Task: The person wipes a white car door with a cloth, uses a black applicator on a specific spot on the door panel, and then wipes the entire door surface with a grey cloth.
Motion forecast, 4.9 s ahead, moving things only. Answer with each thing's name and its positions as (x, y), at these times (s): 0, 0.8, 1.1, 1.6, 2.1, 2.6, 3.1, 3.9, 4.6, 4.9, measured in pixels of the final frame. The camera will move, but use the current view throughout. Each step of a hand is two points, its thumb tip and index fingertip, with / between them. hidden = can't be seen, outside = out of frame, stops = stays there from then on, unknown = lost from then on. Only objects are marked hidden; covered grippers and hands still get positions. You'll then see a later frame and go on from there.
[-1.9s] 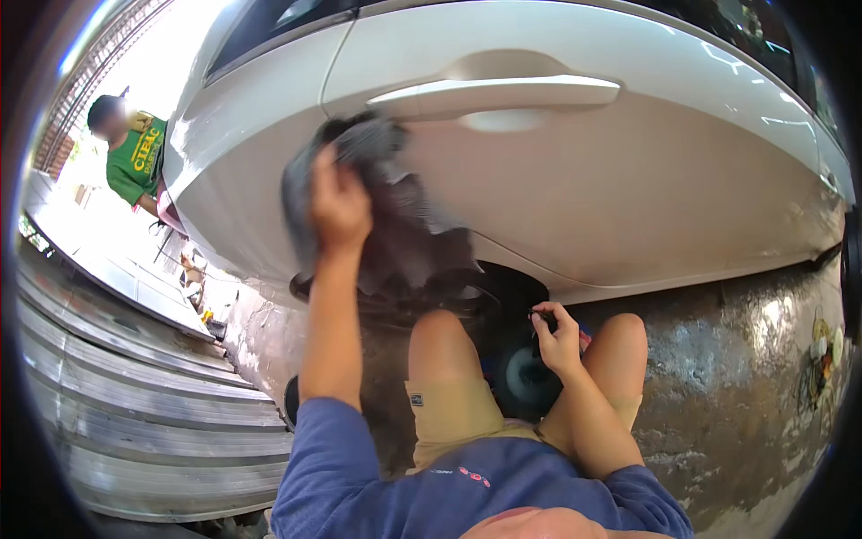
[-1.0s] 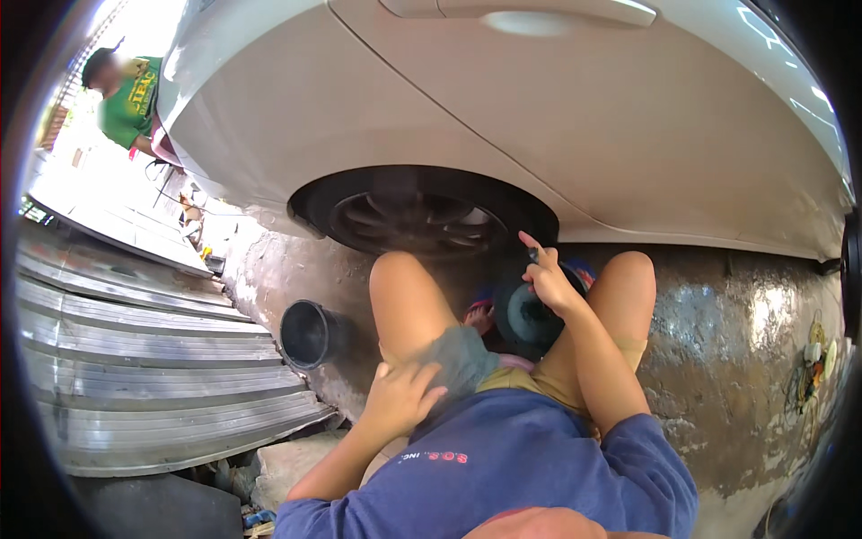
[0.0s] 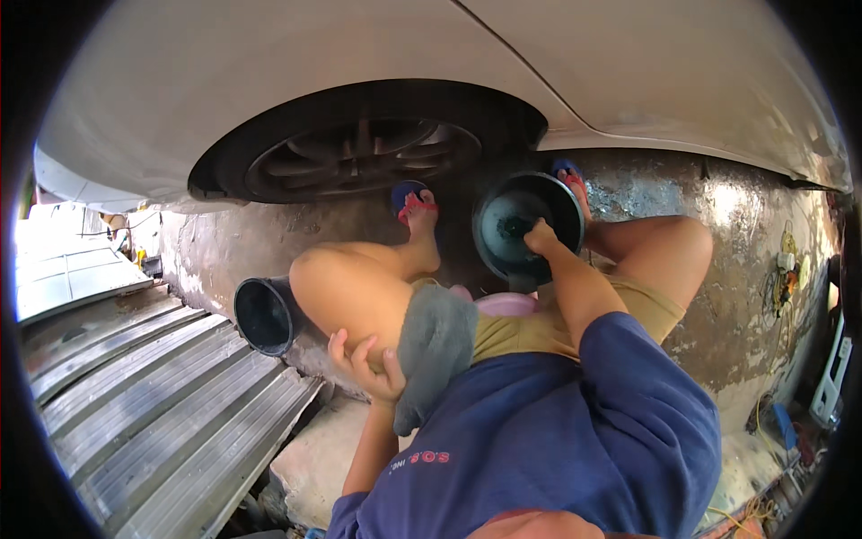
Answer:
black sandpaper-like applicator: (521, 228) (517, 229) (531, 126) outside outside outside outside outside outside hidden
left hand: (390, 351)/(371, 338) (398, 344)/(379, 335) (403, 335)/(386, 323) (404, 333)/(391, 322) (408, 332)/(396, 320) unknown
right hand: (527, 234)/(534, 223) (521, 216)/(530, 213) (549, 139)/(536, 96) unknown

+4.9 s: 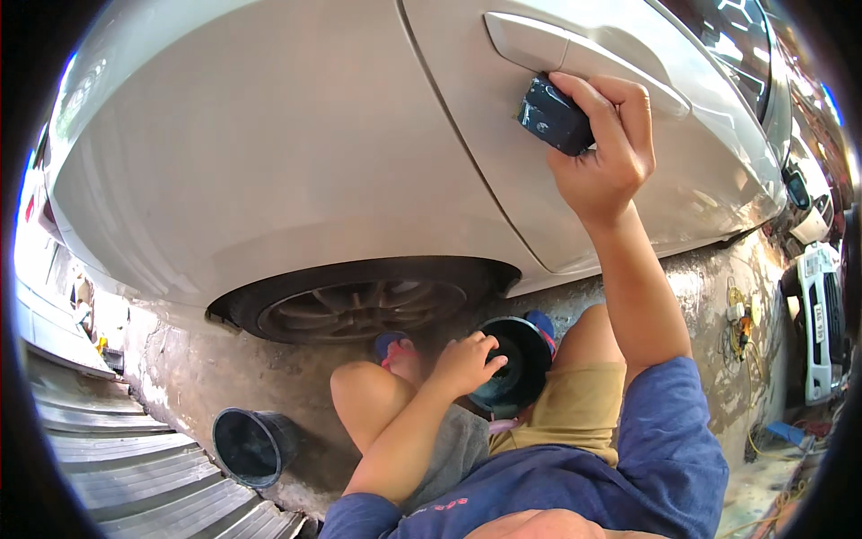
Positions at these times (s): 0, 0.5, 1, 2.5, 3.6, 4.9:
black sandpaper-like applicator: (555, 115) (545, 176) (541, 314) (510, 302) (569, 104) (563, 91)
left hand: (504, 360)/(494, 346) (500, 338)/(494, 323) (517, 306)/(514, 295) (472, 300)/(465, 286) (457, 266)/(448, 251) (455, 266)/(447, 252)
right hand: (562, 116)/(557, 74) (551, 173)/(544, 131) (543, 310)/(535, 298) (497, 288)/(497, 275) (564, 94)/(556, 71) (551, 77)/(548, 61)

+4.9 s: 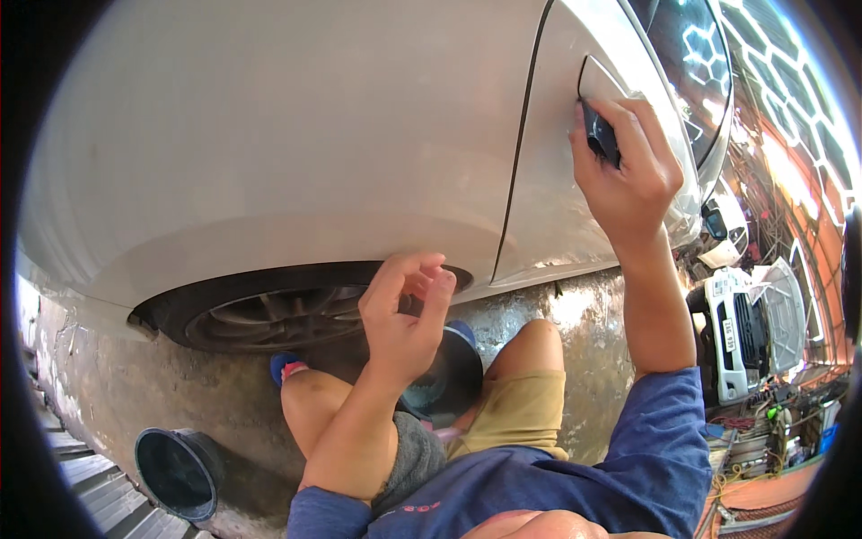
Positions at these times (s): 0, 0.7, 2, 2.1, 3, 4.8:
black sandpaper-like applicator: (599, 133) (601, 131) (625, 76) (621, 81) (629, 65) (630, 55)
right hand: (589, 118)/(599, 107) (590, 119)/(599, 111) (590, 78)/(605, 92) (592, 74)/(606, 88) (600, 68)/(614, 85) (589, 63)/(605, 79)

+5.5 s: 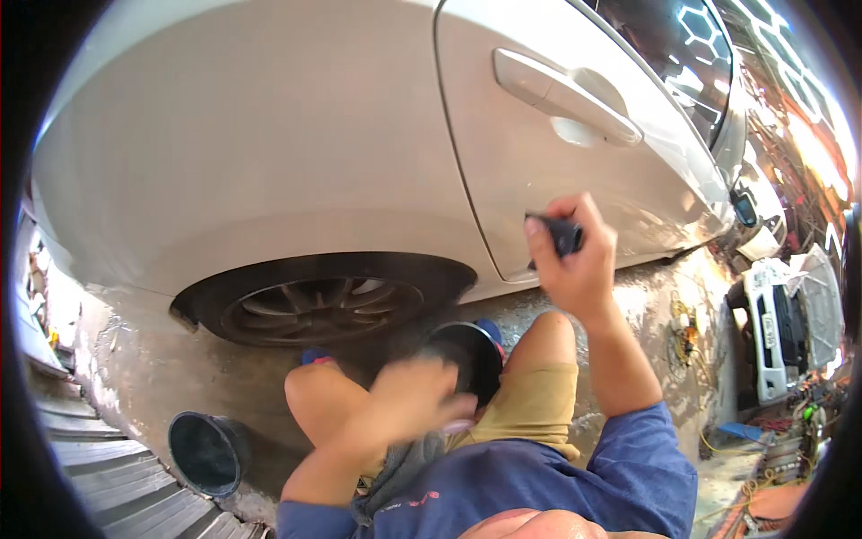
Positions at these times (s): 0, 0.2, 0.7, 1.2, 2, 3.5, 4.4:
grey microfiber cloth: (404, 468) (418, 457) (442, 138) (425, 193) (489, 354) (421, 459) (421, 459)
black sandpaper-like applicator: (559, 236) (521, 286) (521, 335) (513, 348) (546, 352) (502, 344) (540, 294)
left hand: (458, 407)/(440, 392) (440, 463)/(426, 451) (481, 90)/(467, 69) (467, 197)/(427, 159) (435, 356)/(423, 315) (492, 343)/(483, 339) (518, 279)/(520, 272)
right hand: (536, 226)/(552, 225) (503, 281)/(515, 280) (507, 330)/(516, 328) (501, 347)/(510, 343) (520, 355)/(520, 348) (509, 329)/(496, 323) (522, 294)/(516, 263)

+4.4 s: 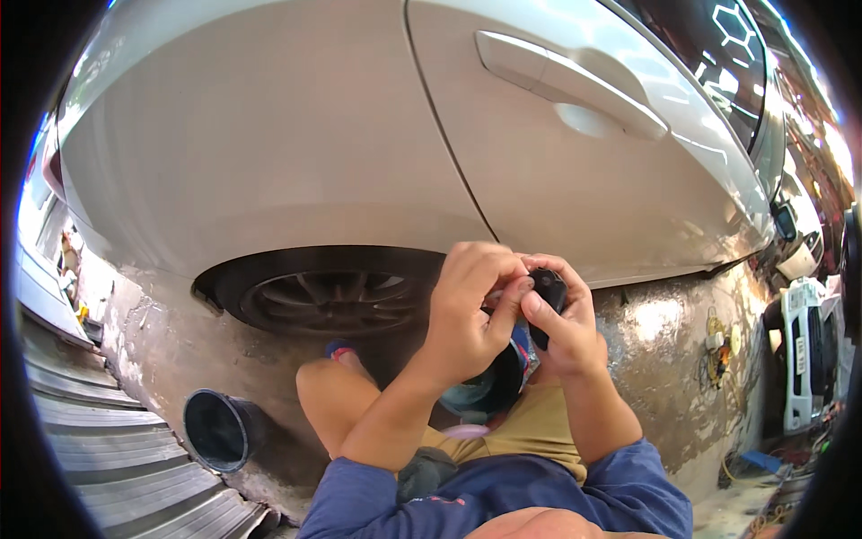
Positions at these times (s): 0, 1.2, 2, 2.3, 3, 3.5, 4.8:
black sandpaper-like applicator: (544, 298) (540, 114) (540, 102) (536, 100) (499, 207) (502, 216) (511, 254)
left hand: (521, 281)/(522, 273) (443, 170)/(423, 144) (444, 172)/(426, 147) (444, 172)/(426, 148) (461, 194)/(468, 189) (463, 194)/(462, 188) (494, 236)/(496, 226)
right hand: (524, 297)/(522, 264) (532, 102)/(529, 85) (518, 91)/(527, 79) (515, 90)/(526, 85) (485, 202)/(496, 180) (477, 226)/(497, 195) (500, 262)/(515, 243)

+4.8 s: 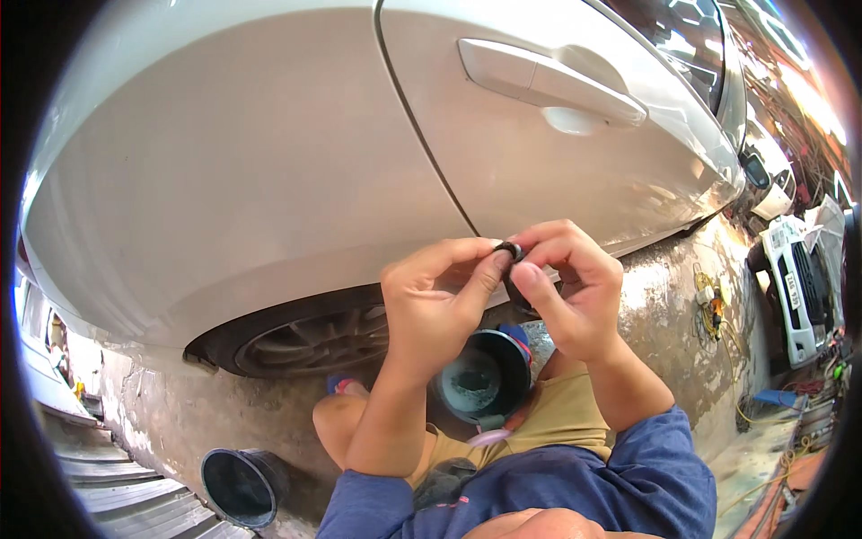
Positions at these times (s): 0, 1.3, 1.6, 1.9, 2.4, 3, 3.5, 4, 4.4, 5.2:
black sandpaper-like applicator: (520, 272) (527, 154) (522, 128) (532, 124) (474, 242) (479, 181) (452, 144) (423, 126) (407, 149) (408, 173)
left hand: (498, 256)/(498, 245) (442, 230)/(408, 192) (408, 221)/(393, 202) (401, 218)/(395, 203) (451, 206)/(450, 212) (453, 127)/(441, 138) (436, 96)/(430, 90) (434, 69)/(408, 54) (422, 101)/(380, 46) (406, 98)/(382, 106)
right hand: (511, 284)/(522, 261) (514, 135)/(514, 117) (514, 121)/(505, 98) (514, 117)/(516, 94) (455, 278)/(470, 200) (488, 200)/(497, 164) (469, 192)/(457, 162) (473, 270)/(451, 213) (447, 369)/(437, 352) (455, 479)/(446, 460)

